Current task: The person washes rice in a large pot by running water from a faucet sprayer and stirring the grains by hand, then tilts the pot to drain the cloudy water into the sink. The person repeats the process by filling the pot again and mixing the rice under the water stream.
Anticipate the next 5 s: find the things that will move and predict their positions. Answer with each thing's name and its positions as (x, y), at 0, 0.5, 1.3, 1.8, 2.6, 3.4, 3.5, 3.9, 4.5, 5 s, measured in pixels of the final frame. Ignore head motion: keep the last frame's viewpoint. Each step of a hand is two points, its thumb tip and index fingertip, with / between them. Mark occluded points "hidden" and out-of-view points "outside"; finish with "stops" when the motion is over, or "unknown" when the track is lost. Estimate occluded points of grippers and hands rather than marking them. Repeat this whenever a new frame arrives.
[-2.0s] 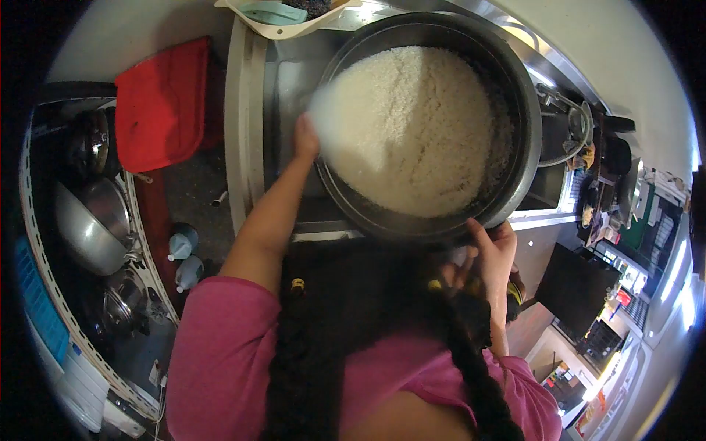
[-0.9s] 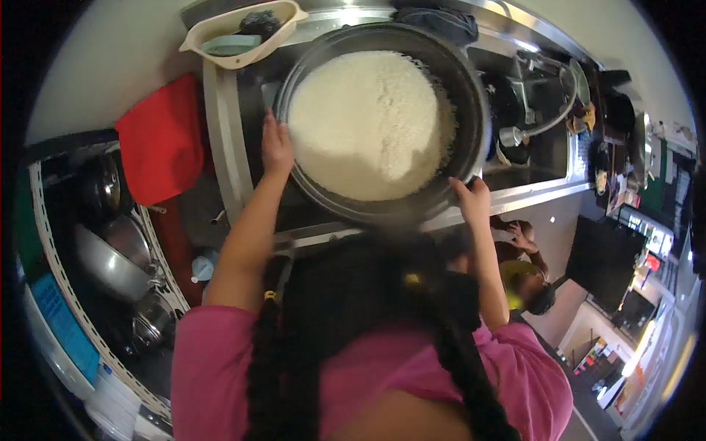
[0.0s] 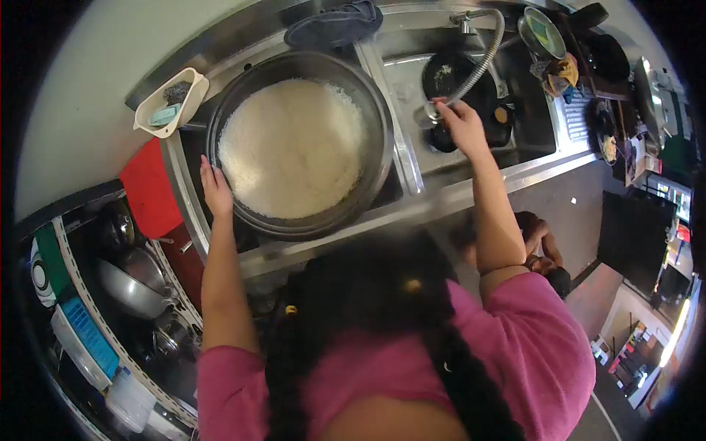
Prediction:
large dark pot of rice: (299, 146) (314, 139) (314, 139) (314, 139) (272, 154) (260, 142) (262, 141) (274, 139) (283, 142) (306, 146)
faucet sprayer with flexible metal hose: (437, 110) (372, 79) (364, 68) (377, 87) stops
left hand: (218, 167)/(205, 153) (363, 111)/(335, 63) (377, 80)/(373, 52) (388, 92)/(386, 62) (215, 179)/(197, 168) (214, 174)/(204, 157) (214, 173)/(204, 156) (216, 173)/(206, 155) (219, 173)/(208, 156) (230, 176)/(219, 159)
right hand: (438, 103)/(437, 102) (397, 68)/(388, 74) (457, 27)/(450, 15) (443, 16)/(457, 11) (340, 91)/(337, 93) (282, 145)/(283, 133) (285, 142)/(290, 130) (290, 144)/(303, 129) (286, 148)/(296, 142) (298, 186)/(300, 177)

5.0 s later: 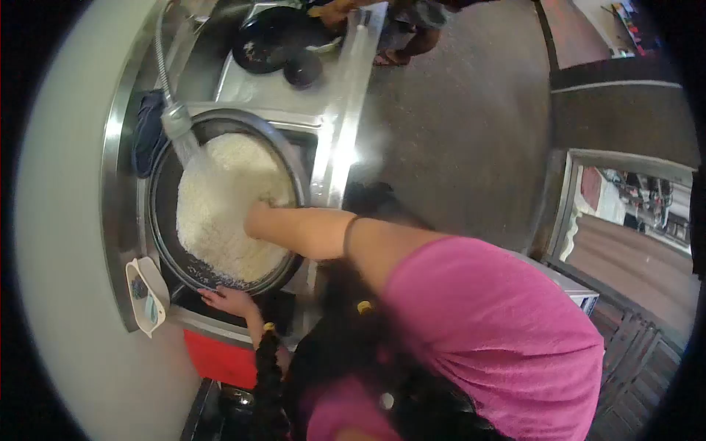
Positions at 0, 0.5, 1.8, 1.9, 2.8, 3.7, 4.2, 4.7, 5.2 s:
left hand: (218, 284)/(199, 284) (217, 281)/(203, 281) (223, 273)/(218, 273) (225, 272)/(221, 272) (226, 264)/(216, 257) (275, 170)/(269, 161) (379, 134)/(371, 130) (383, 134)/(383, 129) (253, 295)/(229, 305)
right hand: (263, 229)/(260, 224) (276, 219)/(273, 217) (279, 218)/(274, 216) (277, 217)/(273, 215) (274, 217)/(269, 216) (264, 220)/(261, 217) (279, 219)/(274, 215) (268, 221)/(265, 218) (272, 224)/(258, 195)

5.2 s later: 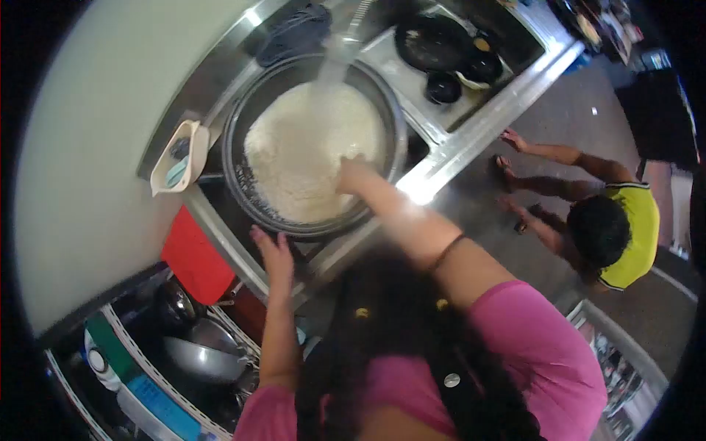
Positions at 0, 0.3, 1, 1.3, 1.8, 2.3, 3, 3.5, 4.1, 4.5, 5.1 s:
left hand: (280, 230)/(253, 222) (283, 231)/(252, 225) (273, 218)/(240, 215) stops
right hand: (340, 188)/(344, 156) (312, 162)/(323, 150) (304, 170)/(302, 147) (315, 162)/(317, 143) (308, 159)/(309, 147) (241, 157)/(248, 154) (318, 179)/(314, 166) (326, 168)/(329, 159) (312, 178)/(313, 167) (314, 175)/(314, 166) (253, 172)/(263, 163)

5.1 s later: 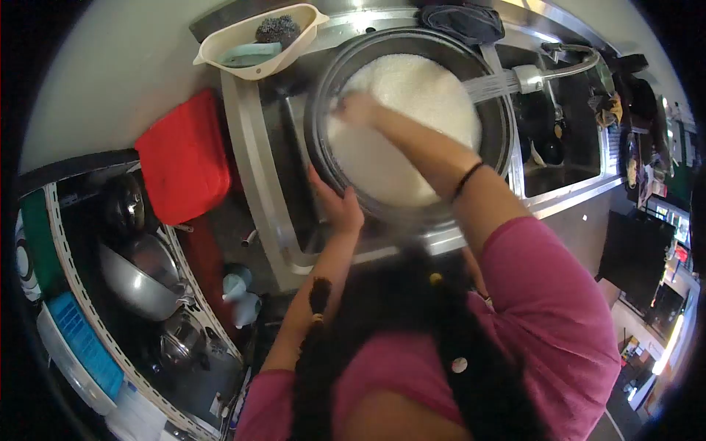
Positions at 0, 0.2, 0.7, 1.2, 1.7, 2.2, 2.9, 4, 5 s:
right hand: (336, 112)/(347, 108) (360, 178)/(352, 153) (376, 144)/(378, 138) (383, 142)/(390, 134) (384, 133)/(383, 126) (340, 159)/(327, 140) (343, 115)/(347, 114) (438, 153)/(423, 161) (388, 179)/(385, 150)

